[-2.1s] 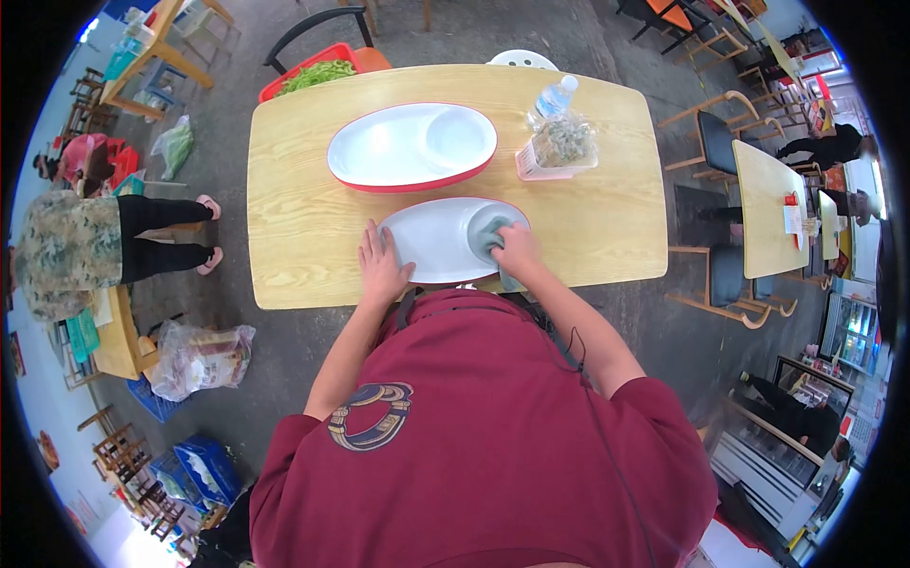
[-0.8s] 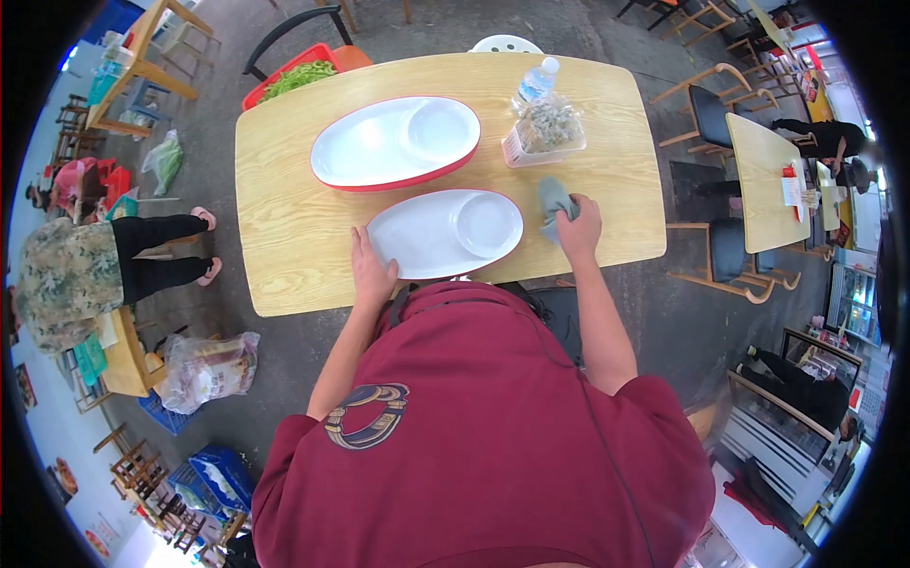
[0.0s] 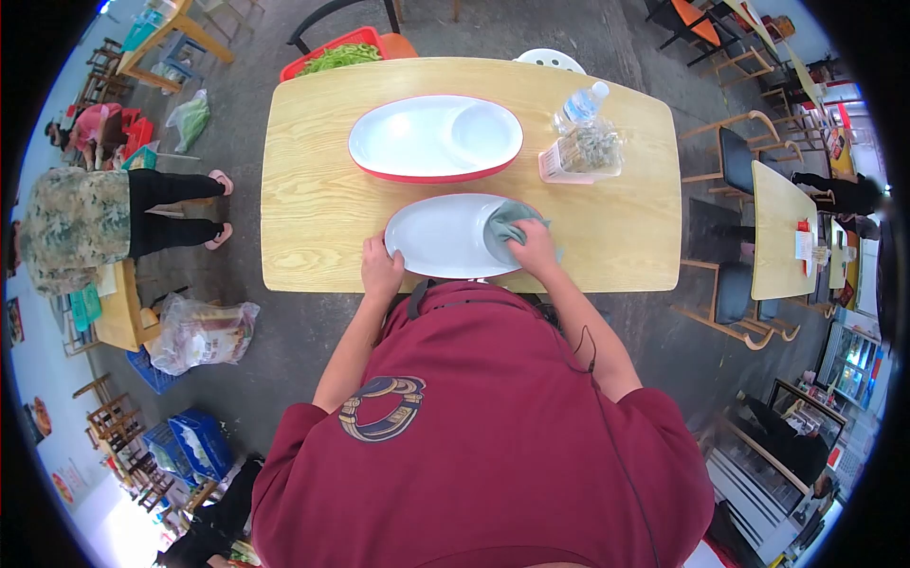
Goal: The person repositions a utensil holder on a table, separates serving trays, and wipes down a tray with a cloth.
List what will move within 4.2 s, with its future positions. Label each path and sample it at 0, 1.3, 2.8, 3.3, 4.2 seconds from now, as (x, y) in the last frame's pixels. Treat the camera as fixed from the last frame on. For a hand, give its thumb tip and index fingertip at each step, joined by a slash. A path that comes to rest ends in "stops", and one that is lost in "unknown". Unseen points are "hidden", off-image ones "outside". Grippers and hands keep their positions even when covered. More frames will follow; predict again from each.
gray-green cloth: (510, 224) (488, 229) (439, 256) (474, 253) (459, 226)
right hand: (510, 240)/(513, 226) (482, 219)/(488, 208) (451, 276)/(441, 259) (485, 271)/(481, 266) (470, 242)/(466, 233)

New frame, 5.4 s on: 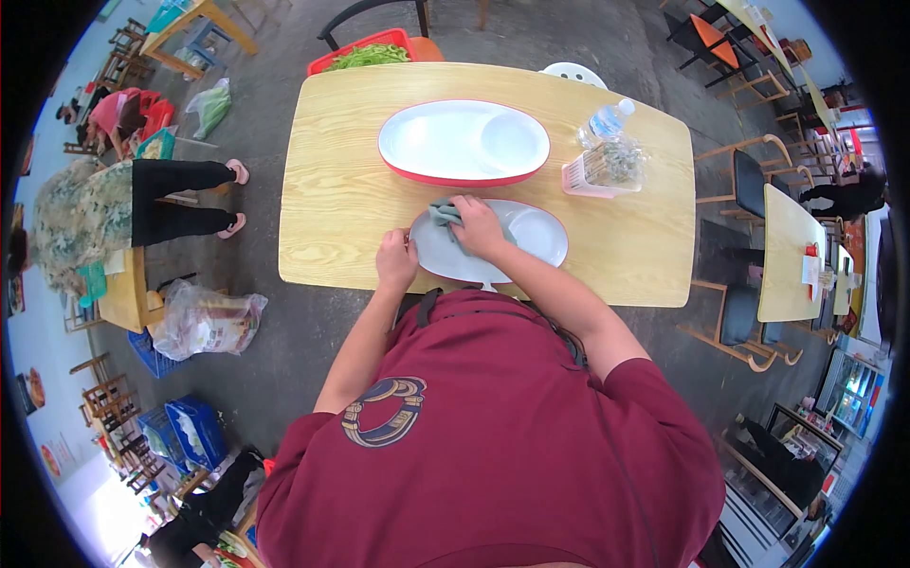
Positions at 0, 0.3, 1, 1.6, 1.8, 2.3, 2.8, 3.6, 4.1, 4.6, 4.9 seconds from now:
gray-green cloth: (446, 214) (419, 230) (485, 265) (554, 245) (600, 237) (620, 248) stops
white oval tray with red rim: (464, 141) (464, 141) (464, 141) (464, 141) (464, 141) (464, 141) (463, 140) (481, 191) (491, 235) stops
left hand: (412, 241)/(408, 233) (408, 244)/(406, 237) (411, 240)/(409, 234) (411, 240)/(409, 234) (411, 241)/(409, 234) (402, 195)/(396, 195) (390, 152)/(383, 168) (400, 208)/(395, 220) (419, 246)/(413, 254) (422, 257)/(413, 267) (416, 248)/(407, 259)
right hand: (453, 224)/(451, 203) (429, 244)/(419, 222) (498, 277)/(488, 268) (572, 254)/(571, 240) (612, 245)/(617, 234) (566, 211)/(569, 212) (535, 159)/(540, 172) (560, 213)/(561, 229) (561, 256)/(563, 271) (557, 259)/(561, 272) (563, 254)/(564, 266)

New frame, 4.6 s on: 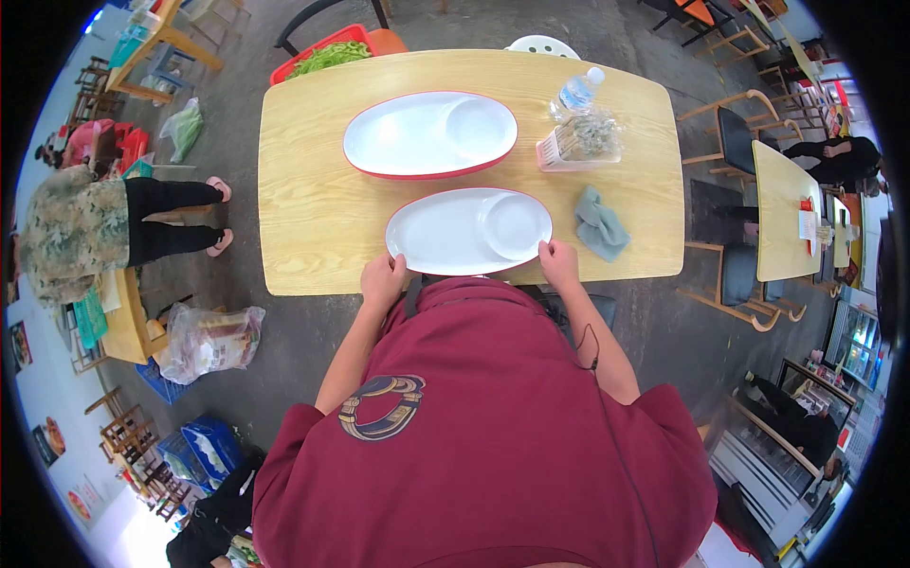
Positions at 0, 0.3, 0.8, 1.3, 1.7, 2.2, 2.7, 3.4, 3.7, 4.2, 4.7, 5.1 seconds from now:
gray-green cloth: (600, 224) (600, 224) (600, 224) (599, 215) (606, 227) (556, 225) (479, 221) (512, 210) (506, 221) (500, 224) (485, 233) (495, 221)
left hand: (401, 255)/(394, 266) (394, 247)/(387, 259) (392, 245)/(385, 253) (397, 245)/(384, 233) (402, 250)/(385, 230) (419, 251)/(397, 213) (439, 258)/(414, 215) stops
right hand: (539, 241)/(546, 253) (545, 235)/(549, 247) (544, 235)/(547, 246) (592, 228)/(605, 221) (633, 221)/(628, 213) (565, 191)/(558, 188) (480, 235)/(479, 207) (512, 212)/(513, 200) (510, 214)/(508, 198) (500, 212)/(499, 198) (489, 237)/(482, 217) (496, 217)/(493, 196)

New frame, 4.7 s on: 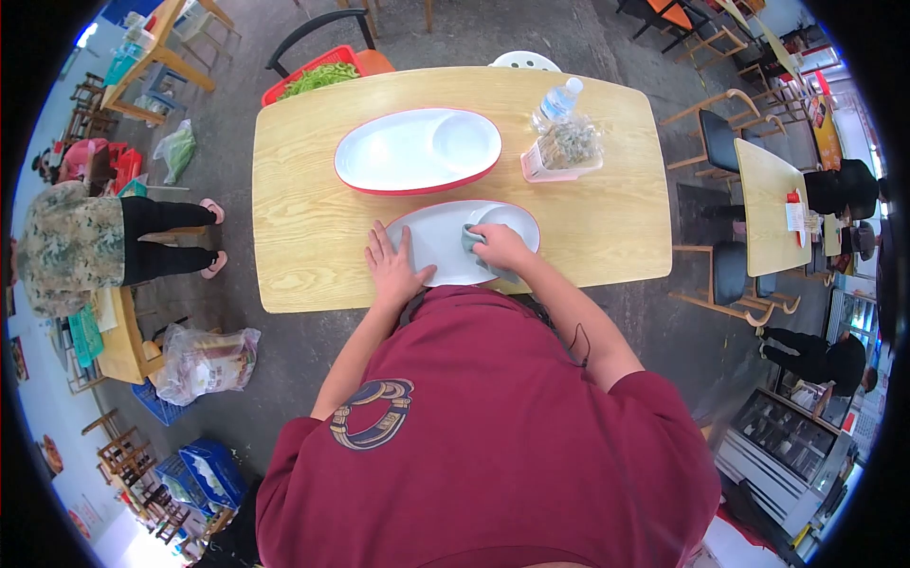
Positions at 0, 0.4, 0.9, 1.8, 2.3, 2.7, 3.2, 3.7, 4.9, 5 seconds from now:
gray-green cloth: (473, 241) (483, 230) (505, 247) (509, 220) (468, 223) (453, 226) (484, 225) (460, 226) (415, 255) (420, 256)
right hand: (478, 247)/(470, 228) (484, 227)/(481, 207) (484, 272)/(478, 260) (511, 213)/(510, 197) (466, 227)/(472, 209) (455, 242)/(450, 214) (517, 247)/(517, 233) (516, 246)/(517, 232) (512, 240)/(515, 227) (505, 239)/(509, 224)

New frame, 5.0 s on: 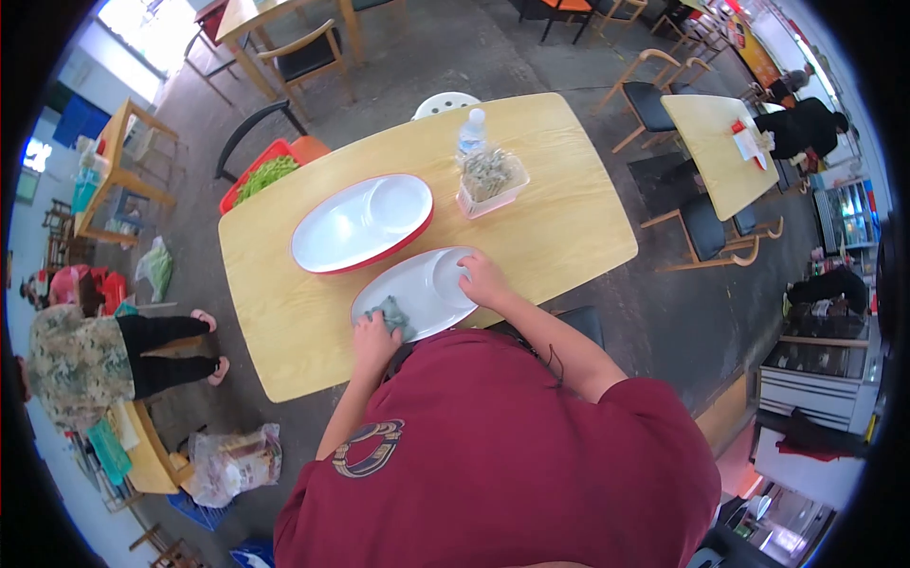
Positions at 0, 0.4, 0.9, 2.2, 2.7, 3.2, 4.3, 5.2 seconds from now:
gray-green cloth: (390, 317) (396, 315) (384, 290) (424, 317) (419, 274) (422, 275) (425, 260) (485, 265)
left hand: (395, 331)/(378, 314) (392, 320)/(374, 302) (359, 333)/(352, 324) (357, 330)/(353, 324) (376, 322)/(351, 303) (401, 323)/(367, 297) stops
right hand: (460, 279)/(459, 264) (411, 325)/(398, 309) (401, 291)/(389, 274) (440, 316)/(432, 310) (430, 278)/(429, 262) (435, 275)/(434, 261) (425, 280)/(426, 265) (486, 252)/(488, 242)

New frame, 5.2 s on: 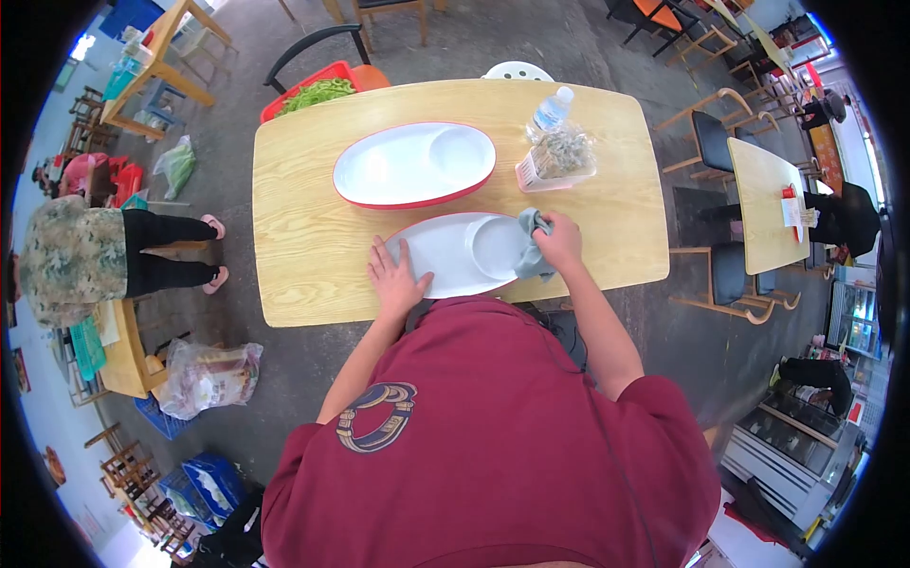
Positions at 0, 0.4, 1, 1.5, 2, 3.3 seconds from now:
gray-green cloth: (532, 243) (487, 234) (502, 242) (446, 234) (397, 258) (522, 246)
left hand: (428, 277)/(400, 240) (429, 277)/(401, 240) (405, 278)/(381, 248) (388, 279)/(377, 258) (381, 276)/(380, 262) (382, 273)/(378, 259)
right hand: (536, 231)/(540, 221) (487, 240)/(484, 225) (508, 243)/(505, 232) (447, 241)/(445, 224) (397, 281)/(389, 263) (540, 239)/(539, 235)

